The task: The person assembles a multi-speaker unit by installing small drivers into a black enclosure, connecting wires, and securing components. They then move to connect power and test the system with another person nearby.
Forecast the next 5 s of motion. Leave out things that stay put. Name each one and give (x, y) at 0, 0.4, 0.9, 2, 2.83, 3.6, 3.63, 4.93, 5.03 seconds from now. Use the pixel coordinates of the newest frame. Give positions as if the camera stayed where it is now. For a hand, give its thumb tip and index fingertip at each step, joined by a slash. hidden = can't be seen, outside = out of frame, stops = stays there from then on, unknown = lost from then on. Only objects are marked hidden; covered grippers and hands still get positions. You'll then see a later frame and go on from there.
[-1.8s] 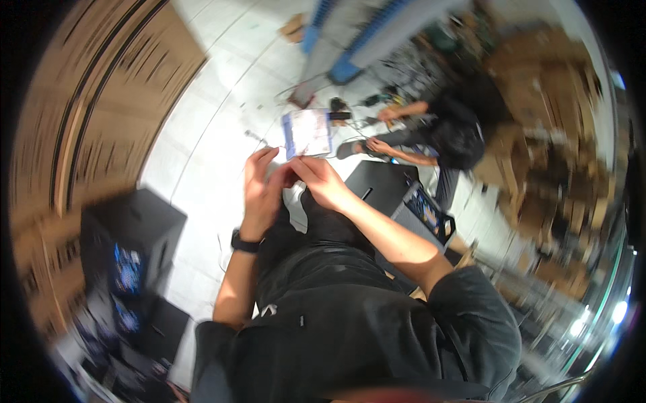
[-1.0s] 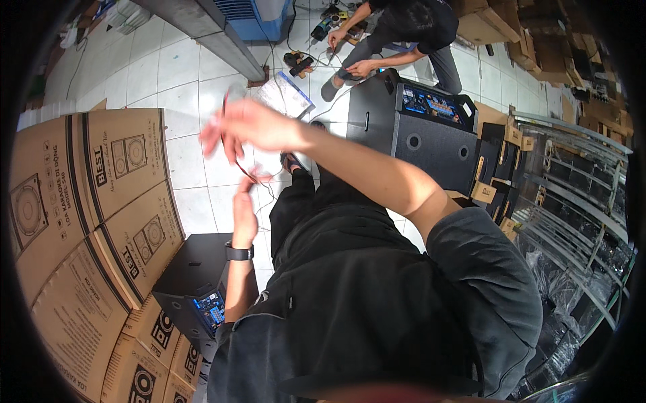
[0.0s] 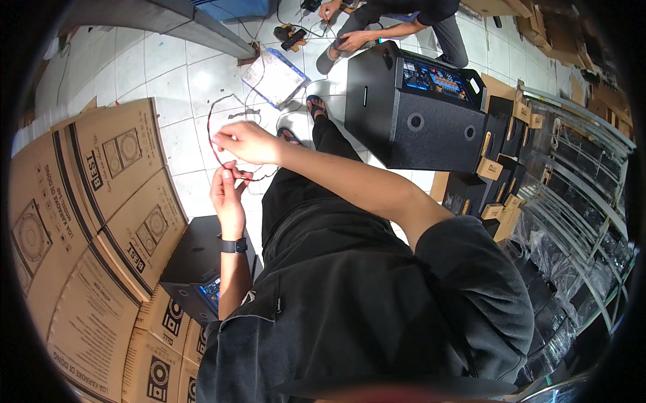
red and black speaker wire: (214, 151) (224, 138) (236, 123) (252, 111) (243, 100) (253, 115) (252, 114) (242, 93) (217, 85)
left hand: (225, 172)/(234, 163) (210, 153)/(240, 145) (240, 141)/(249, 139) (259, 124)/(261, 128) (244, 116)/(249, 116) (259, 138)/(262, 136) (257, 136)/(260, 135) (256, 121)/(264, 126) (222, 102)/(232, 104)
right hand: (217, 141)/(222, 147) (241, 162)/(238, 168) (262, 160)/(256, 159) (279, 136)/(280, 134) (267, 131)/(261, 130) (266, 115)/(263, 114) (267, 119)/(264, 117) (253, 92)/(248, 94) (251, 116)/(244, 112)

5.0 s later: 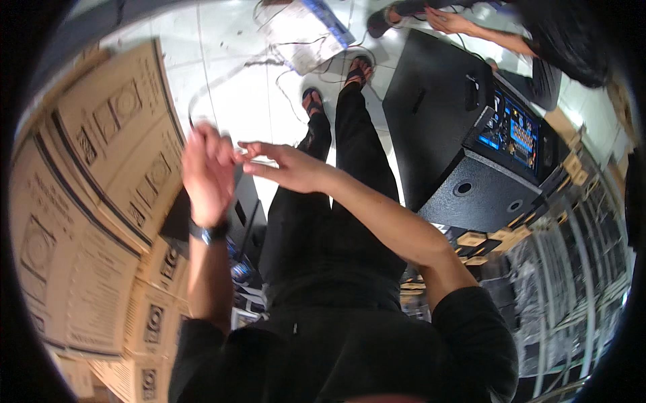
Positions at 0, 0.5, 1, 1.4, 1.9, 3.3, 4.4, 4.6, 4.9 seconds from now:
red and black speaker wire: (192, 109) (254, 73) (226, 49) (226, 117) (194, 61) (181, 154) (168, 180) (189, 150) (212, 118)
left hand: (199, 140)/(216, 140) (191, 212)/(224, 197) (149, 294)/(169, 255) (63, 338)/(57, 325) (157, 309)/(169, 295) (116, 324)/(110, 318) (132, 289)/(130, 274) (151, 243)/(151, 223) (170, 213)/(174, 195)
right hand: (242, 164)/(235, 148) (151, 145)/(160, 125) unknown

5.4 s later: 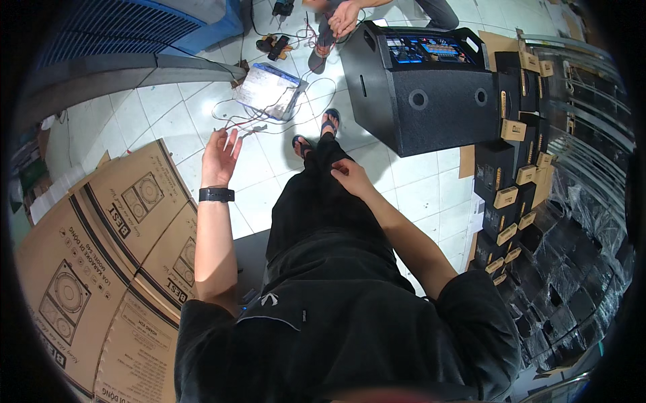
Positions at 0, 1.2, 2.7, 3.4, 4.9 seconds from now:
red and black speaker wire: (237, 122) (270, 108) (291, 122) stops
left hand: (221, 131)/(223, 131) (251, 79)/(250, 79) (293, 213)/(279, 200) (304, 176)/(291, 148) (285, 174)/(288, 168)
right hand: (331, 172)/(334, 166) (347, 186)/(349, 184) (342, 189)/(362, 181) (314, 124)/(298, 140) (276, 170)/(272, 177)

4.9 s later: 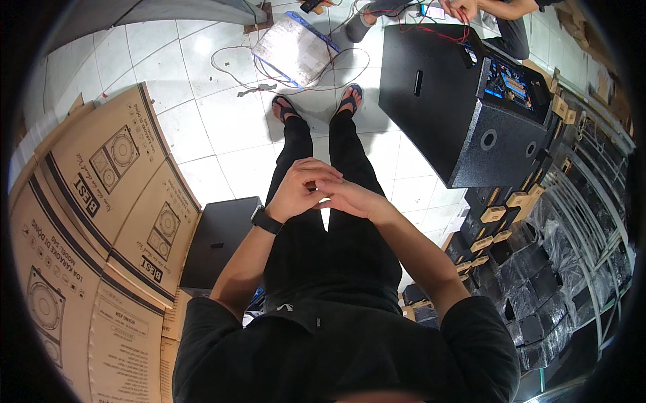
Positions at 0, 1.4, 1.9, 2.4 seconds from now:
red and black speaker wire: (308, 89) (308, 89) (336, 62) (327, 70)
left hand: (328, 188)/(335, 182) (290, 182)/(266, 173) (297, 185)/(274, 178) (297, 177)/(275, 172)
right hand: (318, 181)/(303, 180) (332, 89)/(348, 76) (339, 56)/(338, 59) (343, 99)/(350, 87)

